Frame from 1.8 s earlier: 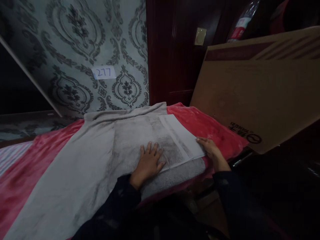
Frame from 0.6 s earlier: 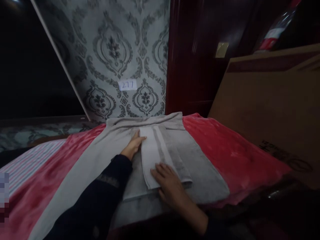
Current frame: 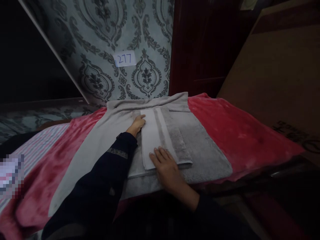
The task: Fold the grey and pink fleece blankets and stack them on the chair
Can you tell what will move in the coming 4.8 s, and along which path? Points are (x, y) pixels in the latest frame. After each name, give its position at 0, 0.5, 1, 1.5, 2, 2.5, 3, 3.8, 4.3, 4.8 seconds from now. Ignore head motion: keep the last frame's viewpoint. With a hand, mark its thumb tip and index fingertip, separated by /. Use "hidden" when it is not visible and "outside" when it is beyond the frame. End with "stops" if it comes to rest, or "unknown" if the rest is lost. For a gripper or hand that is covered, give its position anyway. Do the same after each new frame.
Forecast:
small grey fleece blanket with pale stripes: (160, 138) (158, 138) (155, 142) (156, 136) (157, 139) (159, 137) (158, 138) (157, 140) (155, 141) (153, 141)
left hand: (146, 124)/(145, 116) (146, 124)/(145, 116) (156, 116)/(154, 108) (165, 117)/(167, 111) (162, 112)/(160, 109) (155, 112)/(153, 110) (155, 112)/(154, 110) (163, 120)/(161, 113) (148, 151)/(151, 139) (151, 166)/(152, 150)
right hand: (158, 165)/(149, 155) (159, 157)/(157, 140) (160, 149)/(156, 136) (155, 153)/(150, 138) (156, 152)/(151, 139) (157, 150)/(153, 137) (153, 157)/(149, 141) (151, 157)/(146, 143) (154, 187)/(145, 167) (161, 167)/(156, 152)

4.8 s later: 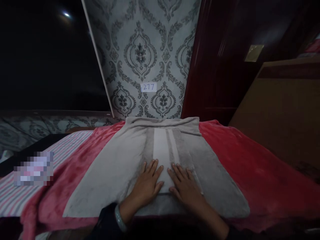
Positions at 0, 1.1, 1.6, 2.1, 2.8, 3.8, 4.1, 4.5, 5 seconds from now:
small grey fleece blanket with pale stripes: (165, 159) (166, 162) (166, 153) (165, 155) (167, 165) (167, 157) stops
right hand: (171, 187)/(166, 171) (156, 131)/(156, 131) (157, 130)/(159, 132) (157, 133)/(158, 134) (156, 132)/(156, 131) (150, 192)/(145, 175) (171, 175)/(169, 162) (170, 181)/(164, 166) (164, 186)/(162, 167)

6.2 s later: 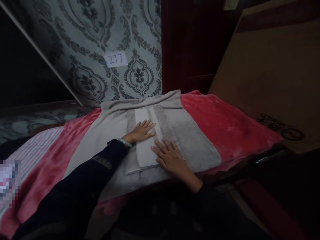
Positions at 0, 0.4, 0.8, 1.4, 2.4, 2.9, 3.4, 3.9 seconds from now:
small grey fleece blanket with pale stripes: (153, 135) (151, 138) (150, 137) (151, 138) (150, 138) (150, 139) (150, 138) (151, 154)
left hand: (154, 134)/(154, 124) (141, 163)/(148, 152) (141, 175)/(148, 161) (126, 162)/(139, 155) (133, 162)/(139, 155) (133, 163)/(140, 154) (134, 166)/(139, 153) (128, 183)/(139, 174)
right hand: (157, 160)/(151, 149) (171, 170)/(162, 161) (167, 157)/(161, 148) (184, 150)/(174, 140) (183, 153)/(167, 144) (181, 152)/(168, 142) (175, 151)/(167, 143) (186, 166)/(174, 155)

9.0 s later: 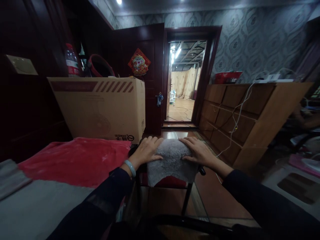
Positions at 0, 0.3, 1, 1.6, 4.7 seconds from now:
large plain grey fleece blanket: (38, 207) (38, 207) (38, 207) (38, 207) outside
left hand: (164, 159)/(163, 141) (158, 162)/(160, 139) (154, 160)/(157, 140) (149, 160)/(152, 140) unknown
right hand: (181, 158)/(177, 139) (183, 162)/(178, 138) (188, 160)/(186, 137) (183, 159)/(181, 137) (8, 185)/(14, 182)

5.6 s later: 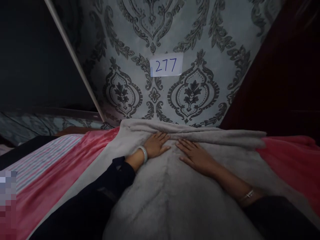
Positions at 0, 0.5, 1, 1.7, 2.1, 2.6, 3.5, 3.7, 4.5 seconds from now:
large plain grey fleece blanket: (167, 177) (167, 199) outside (171, 229) stops
left hand: (172, 150)/(172, 138) (117, 154)/(117, 145) outside/(168, 206) outside/(66, 226) outside outside (154, 188)/(157, 169) (155, 187)/(157, 168) (172, 186)/(168, 166)
right hand: (177, 158)/(173, 145) (254, 166)/(247, 155) (177, 233)/(175, 198) outside outside unknown

